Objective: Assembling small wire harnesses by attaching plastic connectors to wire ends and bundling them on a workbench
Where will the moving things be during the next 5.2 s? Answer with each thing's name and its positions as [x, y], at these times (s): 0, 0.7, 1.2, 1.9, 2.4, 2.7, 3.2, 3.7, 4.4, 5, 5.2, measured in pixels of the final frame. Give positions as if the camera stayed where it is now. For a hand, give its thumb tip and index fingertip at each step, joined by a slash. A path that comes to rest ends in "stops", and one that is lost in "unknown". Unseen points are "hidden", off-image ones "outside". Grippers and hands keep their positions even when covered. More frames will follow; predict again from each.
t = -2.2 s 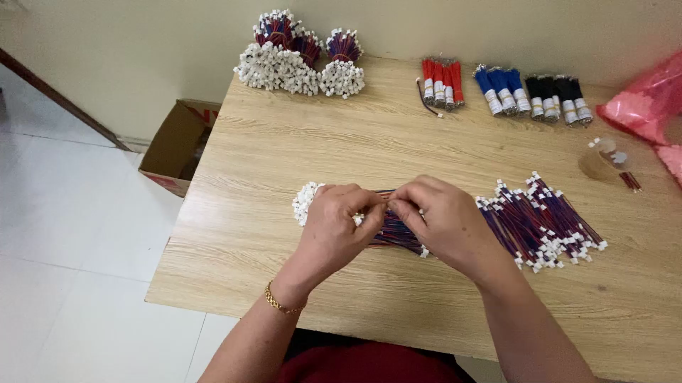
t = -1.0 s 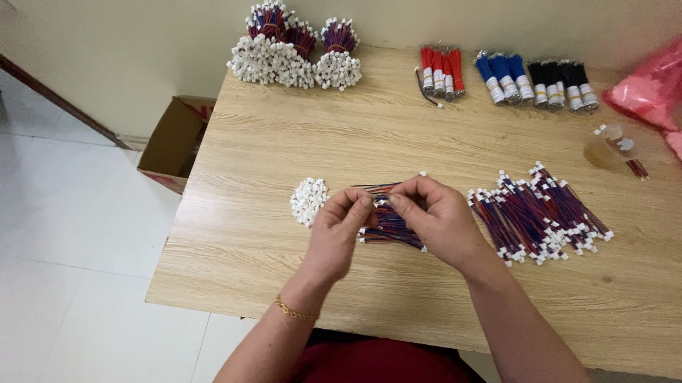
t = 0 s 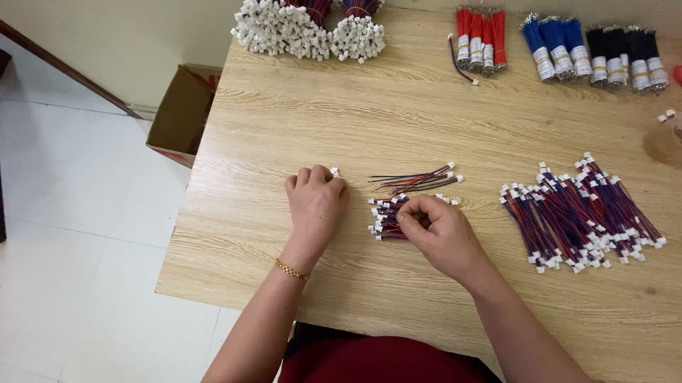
red, blue and black wire harness: [424, 210] [412, 223] [417, 230] [409, 231] [412, 222] [408, 226] [416, 229] [416, 226] [408, 212] [421, 210] [425, 211]
small white plastic connector: hidden [395, 217] [400, 223] [402, 225] [397, 212] [398, 213] [402, 218] [406, 220] [399, 213] [389, 204] [393, 204]
left hand: [341, 187]/[341, 188] [395, 223]/[394, 209] [398, 225]/[401, 211] [401, 227]/[402, 216] [396, 212]/[399, 204] [392, 213]/[396, 206] [398, 218]/[402, 209] [404, 222]/[406, 212] [399, 215]/[400, 209] [389, 213]/[390, 199] [393, 212]/[394, 198]
right hand: [401, 221]/[400, 220] [412, 233]/[417, 233] [421, 237]/[425, 237] [414, 237]/[417, 240] [419, 230]/[412, 222] [413, 232]/[411, 227] [425, 225]/[432, 234] [427, 222]/[428, 229] [407, 215]/[412, 216] [452, 173]/[445, 163] [451, 172]/[448, 163]

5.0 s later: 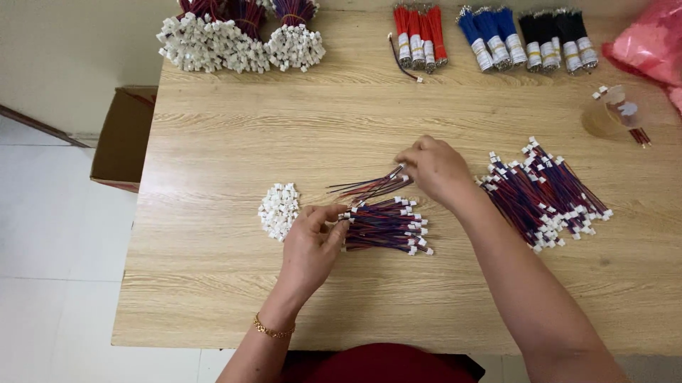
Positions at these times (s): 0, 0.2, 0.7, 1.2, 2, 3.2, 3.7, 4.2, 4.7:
red, blue and black wire harness: [375, 182] [376, 181] [396, 198] [407, 209] [376, 216] [373, 218] [372, 221] [374, 225] [367, 229]
left hand: [347, 225]/[347, 210] [350, 224]/[349, 209] [396, 208]/[401, 187] [351, 227]/[354, 236] [357, 232]/[363, 220] [362, 224]/[366, 224] [359, 224]/[363, 224] [368, 233]/[368, 225] [356, 238]/[361, 231]
right hand: [407, 174]/[400, 164] [406, 173]/[402, 164] [406, 202]/[405, 197] [458, 210]/[460, 204] [393, 233]/[389, 229] [380, 229]/[379, 234] [379, 236]/[376, 235] [382, 235]/[382, 233] [376, 238]/[368, 233]

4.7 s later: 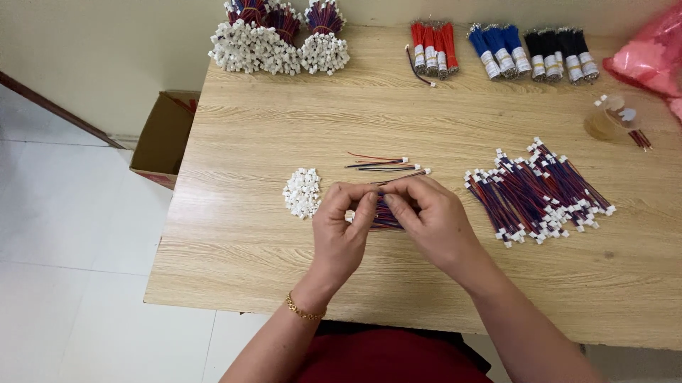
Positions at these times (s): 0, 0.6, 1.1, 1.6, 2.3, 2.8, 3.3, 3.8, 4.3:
red, blue and black wire harness: [382, 193] [380, 194] [380, 196] [379, 200] [387, 195] [390, 192] [385, 207] stops
left hand: [372, 194]/[377, 189] [368, 188]/[377, 191] [366, 191]/[372, 198] [373, 195]/[376, 197] [319, 177]/[317, 175] [328, 171]/[327, 166] [369, 206]/[370, 197] [369, 211]/[372, 200] [377, 212]/[378, 202]
right hand: [389, 195]/[383, 191] [386, 199]/[388, 197] [387, 201]/[387, 204] [383, 207]/[382, 207] [386, 201]/[385, 202] [387, 195]/[387, 196] [389, 210]/[391, 212] stops

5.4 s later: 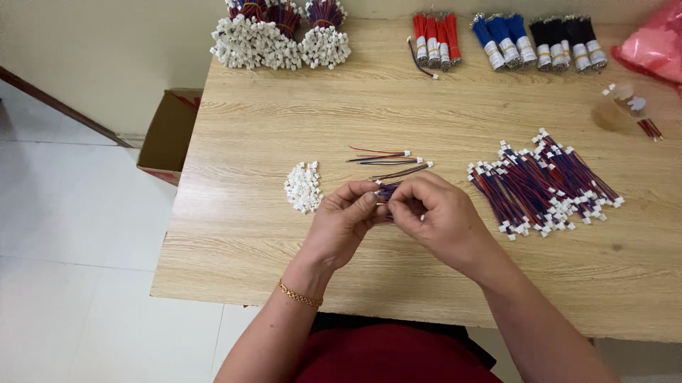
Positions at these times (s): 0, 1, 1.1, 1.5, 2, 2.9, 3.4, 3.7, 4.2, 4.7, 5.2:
red, blue and black wire harness: [402, 172] [402, 172] [402, 172] [401, 170] [402, 154] [406, 181] [378, 193] stops
small white plastic connector: [377, 195] [376, 199] [373, 199] [361, 199] hidden hidden hidden hidden hidden hidden hidden
left hand: [374, 195]/[376, 186] [376, 201]/[376, 193] [374, 206]/[374, 199] [361, 204]/[361, 196] [364, 192]/[365, 184] [360, 189]/[363, 197] [370, 196]/[373, 199] [372, 191]/[371, 187] [375, 188]/[373, 187] [365, 183]/[368, 181] [359, 183]/[363, 183]
right hand: [390, 206]/[393, 205] [382, 201]/[384, 203] [381, 207]/[382, 207] [425, 158]/[423, 154] [432, 166]/[435, 164] [450, 185]/[455, 184] [387, 194]/[382, 192] [382, 196]/[380, 197] [385, 193]/[383, 195] [387, 194]/[387, 194] [383, 192]/[379, 193]

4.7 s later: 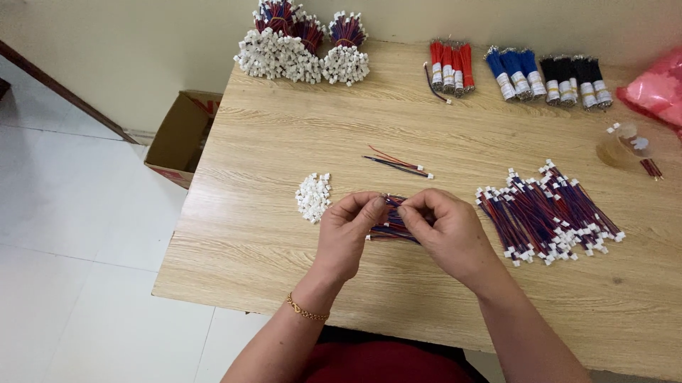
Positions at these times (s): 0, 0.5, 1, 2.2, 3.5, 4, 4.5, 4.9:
red, blue and black wire harness: [394, 206] [392, 206] [376, 225] [414, 199] [392, 222] stops
left hand: [382, 199]/[384, 197] [376, 198]/[379, 199] [367, 225]/[368, 222] [321, 178]/[316, 175] [389, 217]/[391, 211] [376, 217]/[380, 210] [386, 221]/[388, 218] [383, 220]/[385, 218]
right hand: [404, 212]/[404, 211] [400, 209]/[396, 210] [378, 229]/[378, 227] [394, 211]/[394, 213] [393, 220]/[395, 222] [401, 225]/[401, 227] [399, 228]/[401, 230] [395, 225]/[395, 226]

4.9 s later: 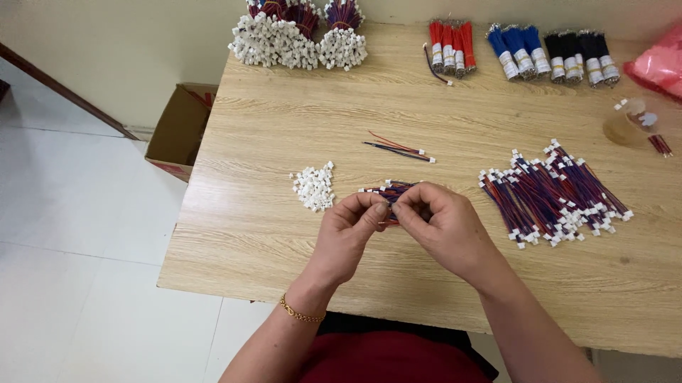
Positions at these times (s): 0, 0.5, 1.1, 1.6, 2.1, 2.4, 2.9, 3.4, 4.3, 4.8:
red, blue and black wire harness: [392, 207] [393, 208] [395, 209] [395, 210] [392, 209] [390, 211] [395, 215] [388, 211] [398, 209] [406, 203]
right hand: [396, 209]/[397, 210] [398, 212]/[400, 214] [396, 212]/[401, 214] [400, 213]/[403, 214] [394, 210]/[398, 212] [391, 212]/[392, 216] [397, 218]/[398, 218] [389, 220]/[385, 216] [402, 205]/[405, 213] [428, 173]/[431, 166]

